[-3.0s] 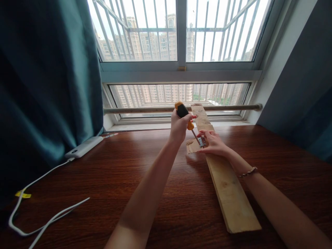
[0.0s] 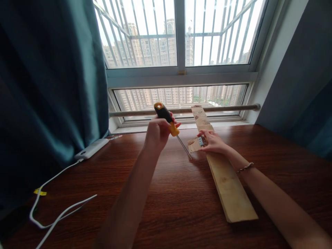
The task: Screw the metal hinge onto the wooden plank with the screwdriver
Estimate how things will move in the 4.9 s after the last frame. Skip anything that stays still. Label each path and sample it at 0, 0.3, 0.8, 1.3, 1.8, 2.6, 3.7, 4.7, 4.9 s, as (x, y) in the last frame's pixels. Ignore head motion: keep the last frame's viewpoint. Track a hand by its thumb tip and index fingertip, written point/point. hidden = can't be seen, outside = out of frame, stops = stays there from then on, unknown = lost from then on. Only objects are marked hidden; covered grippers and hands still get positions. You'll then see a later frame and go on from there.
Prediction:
yellow and black screwdriver: (174, 129) (173, 182) (182, 203) (294, 206) (260, 164) (263, 169) (268, 176) stops
left hand: (172, 126)/(172, 117) (173, 169)/(173, 164) (179, 184)/(180, 184) outside/(221, 246) outside outside (185, 146)/(189, 147) (191, 149)/(194, 143) (195, 151)/(196, 142)
right hand: (201, 149)/(199, 133) (198, 148)/(198, 130) (189, 214)/(179, 197) (280, 179)/(267, 177) (252, 161)/(253, 159) (250, 165)/(254, 162) (209, 153)/(204, 150) (202, 162)/(192, 150) (205, 158)/(195, 146)

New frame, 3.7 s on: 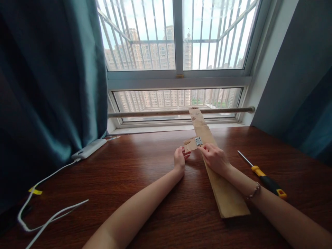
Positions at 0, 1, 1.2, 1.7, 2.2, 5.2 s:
wooden plank with hinged flap: (213, 159) (212, 160) (212, 160) (212, 160) (213, 160) (272, 145)
left hand: (182, 146)/(186, 148) (187, 148)/(190, 143) (190, 150)/(192, 142) (203, 162)/(205, 149) (207, 167)/(207, 151) (248, 179)/(239, 181)
right hand: (204, 152)/(200, 150) (198, 161)/(188, 150) (201, 157)/(191, 145) (209, 148)/(207, 136) (215, 148)/(213, 145) (288, 156)/(290, 157)

